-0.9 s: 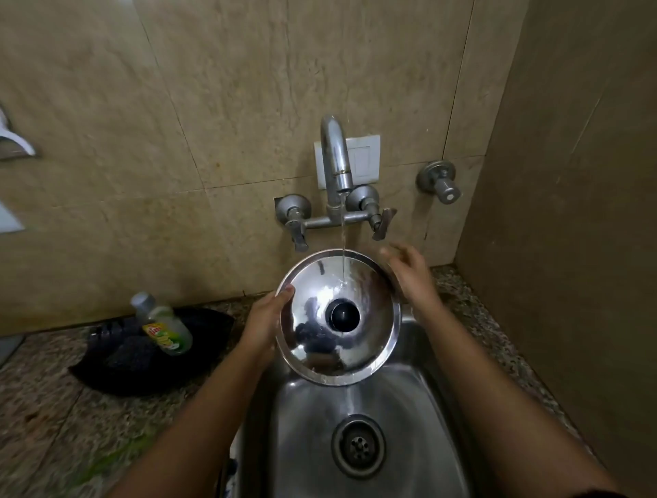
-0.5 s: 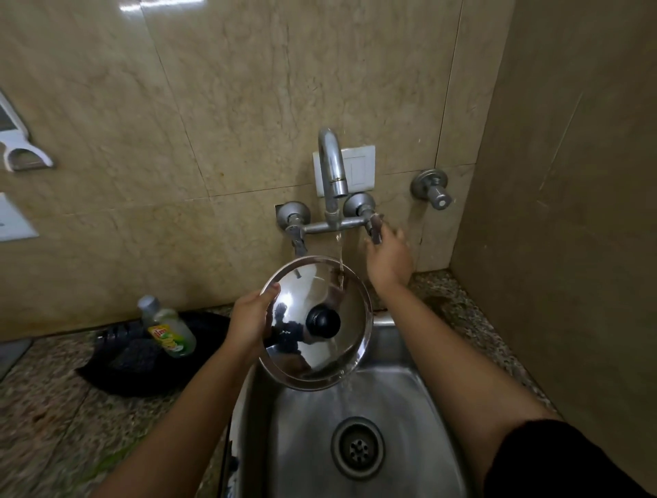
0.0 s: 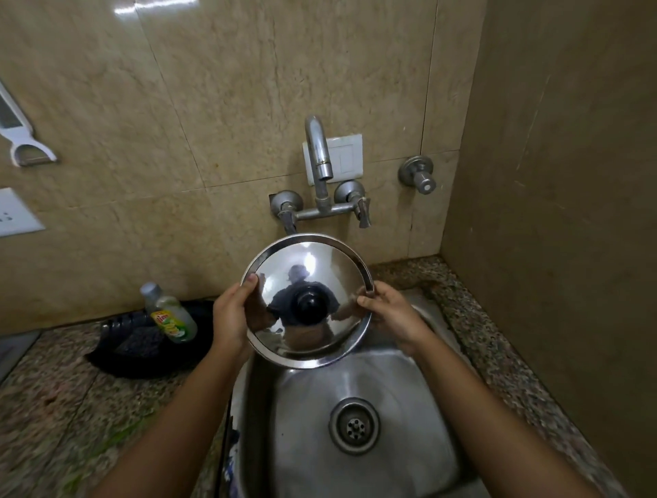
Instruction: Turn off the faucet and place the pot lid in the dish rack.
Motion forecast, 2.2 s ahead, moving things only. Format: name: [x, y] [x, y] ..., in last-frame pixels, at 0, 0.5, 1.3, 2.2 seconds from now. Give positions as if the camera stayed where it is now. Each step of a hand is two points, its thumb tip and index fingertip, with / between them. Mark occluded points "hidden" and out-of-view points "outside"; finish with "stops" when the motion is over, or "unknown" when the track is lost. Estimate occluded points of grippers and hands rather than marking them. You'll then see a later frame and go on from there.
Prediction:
steel pot lid with black knob: [307, 301] [328, 290] outside outside
left hand: [257, 276]/[265, 278] [272, 298]/[285, 298] outside outside
right hand: [358, 301]/[355, 294] [371, 280]/[361, 270] [56, 251]/[43, 248] outside

